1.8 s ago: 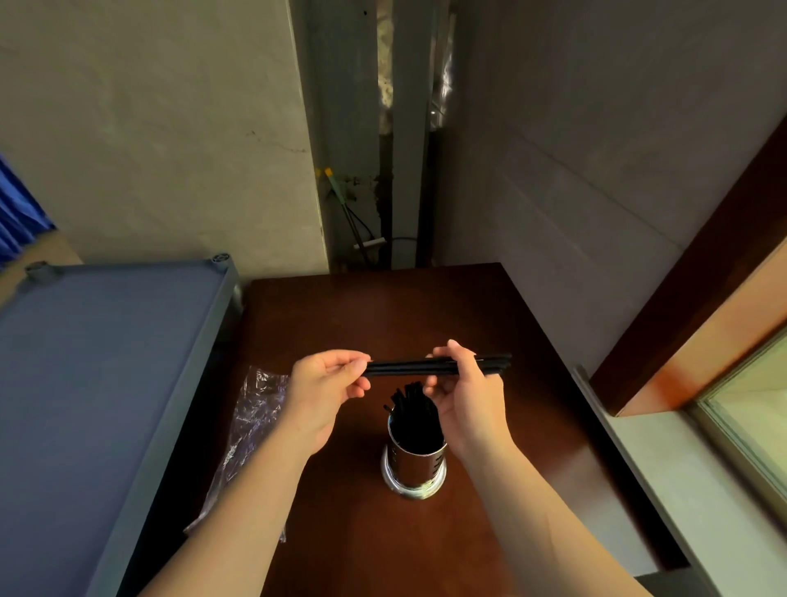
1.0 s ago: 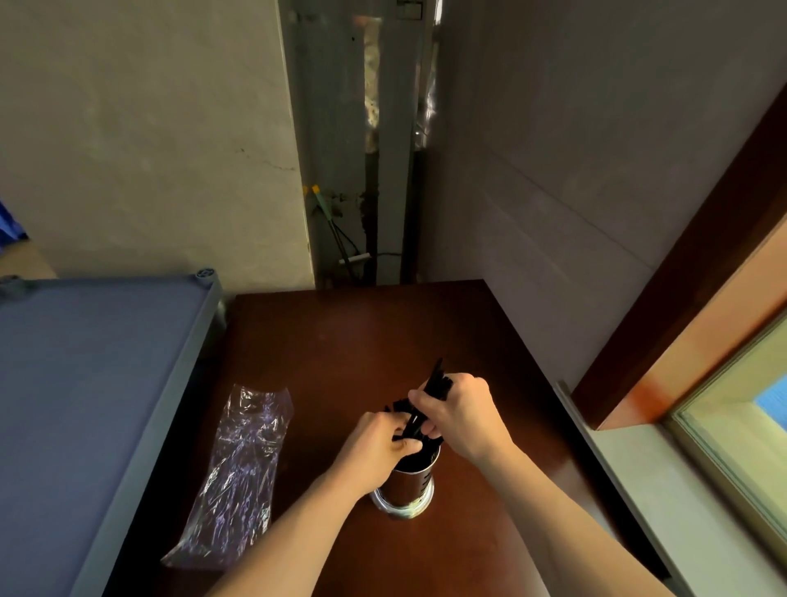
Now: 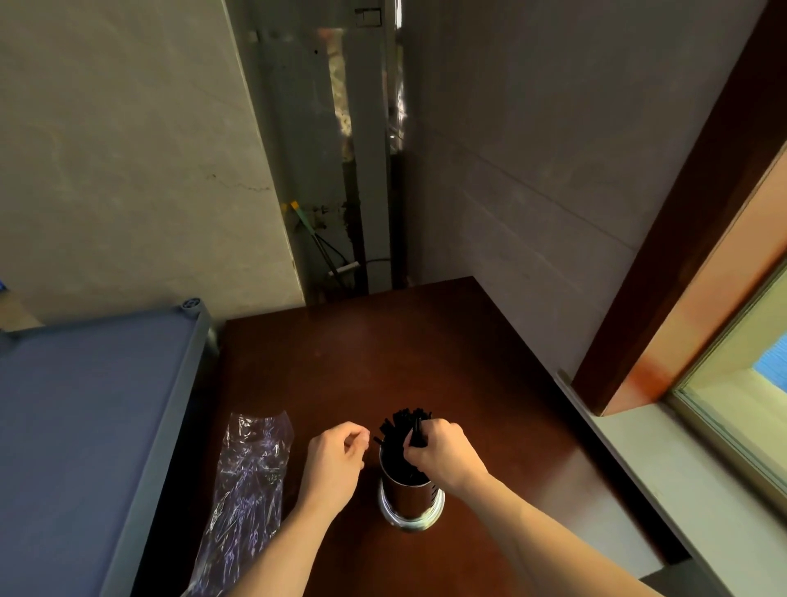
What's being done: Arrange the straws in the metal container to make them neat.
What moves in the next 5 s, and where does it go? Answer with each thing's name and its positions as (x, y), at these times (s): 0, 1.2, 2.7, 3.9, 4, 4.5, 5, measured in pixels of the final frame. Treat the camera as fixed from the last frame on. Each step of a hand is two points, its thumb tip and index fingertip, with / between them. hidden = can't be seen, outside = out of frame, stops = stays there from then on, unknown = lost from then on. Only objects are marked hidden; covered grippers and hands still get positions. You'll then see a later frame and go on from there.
small bunch of black straws: hidden hidden (370, 388) (448, 394) (440, 407) (420, 429) hidden
left hand: (361, 436)/(370, 439) (377, 441)/(388, 423) (330, 353)/(339, 348) (375, 440)/(378, 418) (381, 453)/(383, 420) (398, 464)/(385, 402) (398, 457)/(391, 400)
right hand: (414, 447)/(419, 460) (399, 435)/(379, 419) (356, 486)/(346, 483) (438, 377)/(441, 390) (429, 394)/(432, 407) (412, 435)/(423, 447) (411, 437)/(407, 434)

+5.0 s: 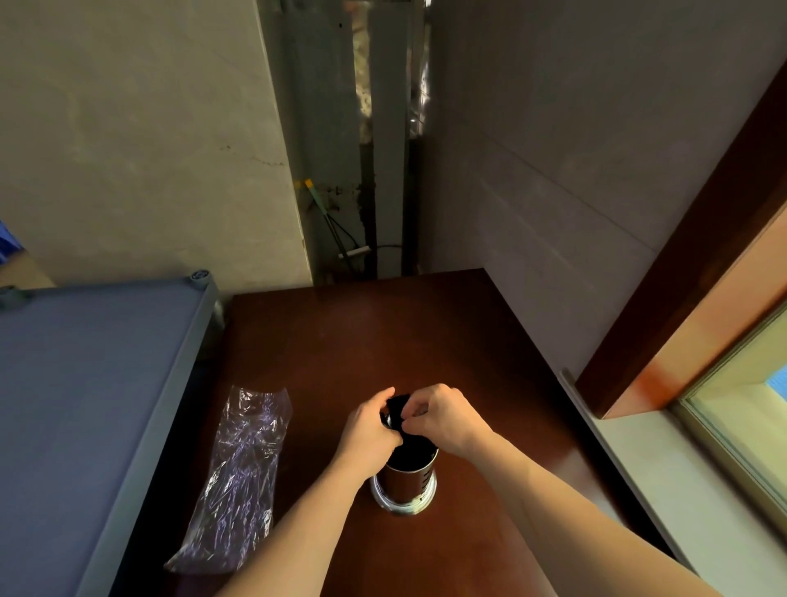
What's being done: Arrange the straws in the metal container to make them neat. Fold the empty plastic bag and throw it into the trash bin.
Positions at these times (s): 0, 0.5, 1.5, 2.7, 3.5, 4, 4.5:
left hand: (393, 442)/(390, 386) (401, 450)/(386, 380) (389, 410)/(401, 407) (391, 419)/(393, 403) (377, 390)/(375, 383) (267, 431)/(269, 440) (199, 485)/(191, 479)
right hand: (408, 423)/(404, 420) (424, 456)/(448, 390) (421, 414)/(417, 414) (411, 417)/(408, 409) (390, 403)/(388, 385) (296, 427)/(296, 410) (268, 476)/(282, 463)

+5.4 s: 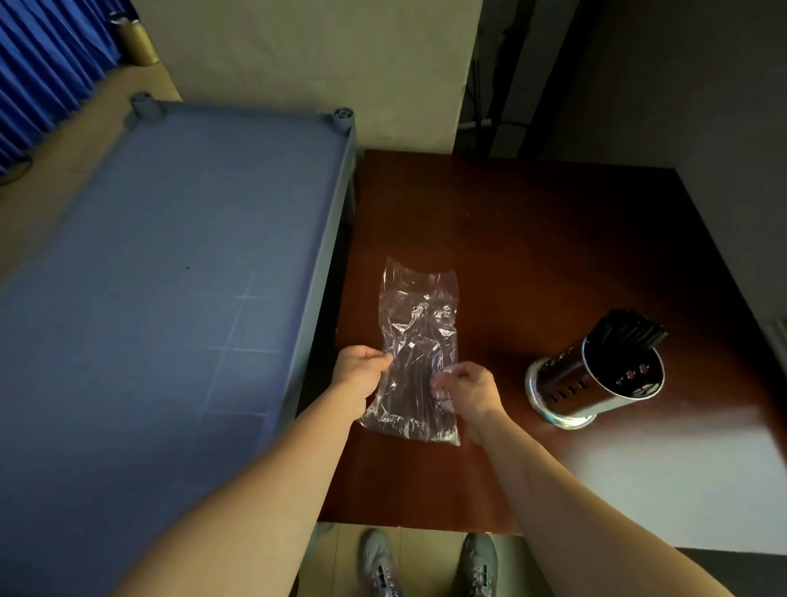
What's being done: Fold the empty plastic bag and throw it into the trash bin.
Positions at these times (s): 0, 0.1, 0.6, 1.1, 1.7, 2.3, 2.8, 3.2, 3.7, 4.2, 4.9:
clear plastic bag: (416, 354) (419, 347) (432, 335) (443, 317) (511, 283) (569, 300) (671, 314) (645, 264) (679, 227) (711, 177) outside
left hand: (392, 357)/(389, 360) (391, 351)/(389, 355) (398, 338)/(380, 322) (408, 273)/(401, 292) (468, 246)/(484, 258) (520, 151)/(557, 136) (583, 42)/(654, 94) (630, 99)/outside (646, 14)/outside (751, 4)/(741, 53) outside
right hand: (435, 378)/(442, 380) (439, 372)/(446, 374) (459, 353)/(477, 363) (482, 339)/(499, 340) (594, 220)/(550, 233) (688, 151)/(659, 129) outside outside outside/(775, 101) outside outside

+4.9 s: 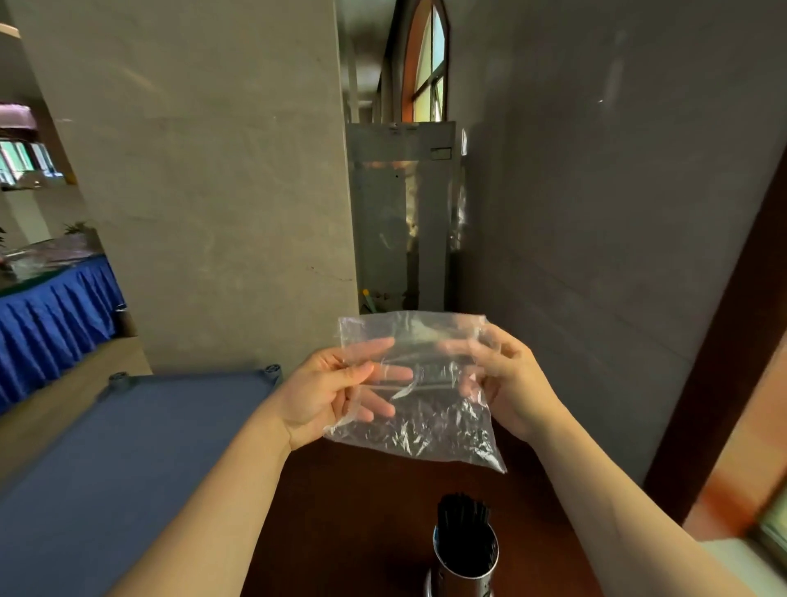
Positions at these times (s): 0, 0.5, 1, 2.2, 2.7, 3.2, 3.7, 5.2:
clear plastic bag: (416, 389) (400, 397) (399, 398) (323, 431) outside outside hidden outside
left hand: (372, 369)/(395, 343) (360, 366)/(382, 346) (351, 375)/(361, 375) (274, 434)/(284, 429) outside unknown
right hand: (459, 344)/(446, 328) (440, 364)/(434, 347) (471, 349)/(435, 348) (368, 406)/(372, 404) (118, 514)/(112, 546) outside unknown

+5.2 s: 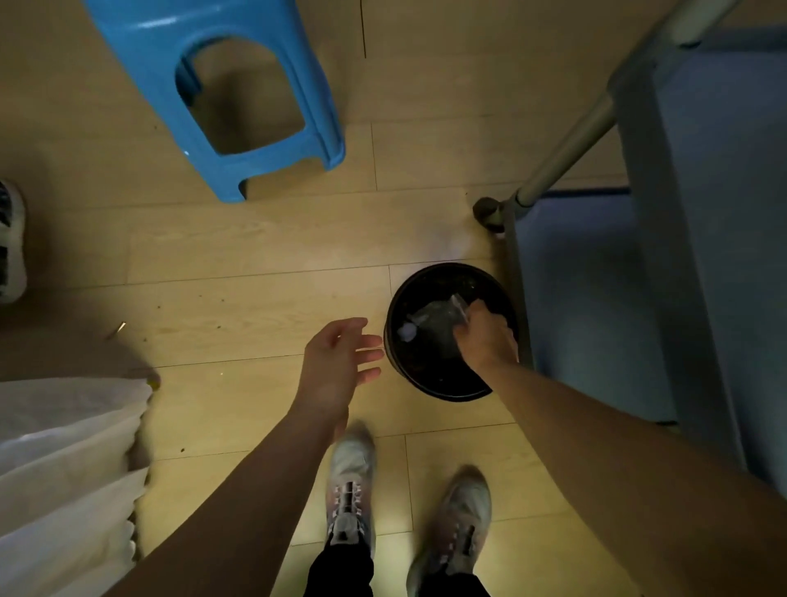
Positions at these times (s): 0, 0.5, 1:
left hand: (354, 328)/(368, 324) (355, 313)/(369, 312) (365, 292)/(381, 286)
right hand: (458, 324)/(470, 319) (447, 339)/(465, 328) (454, 334)/(461, 323)

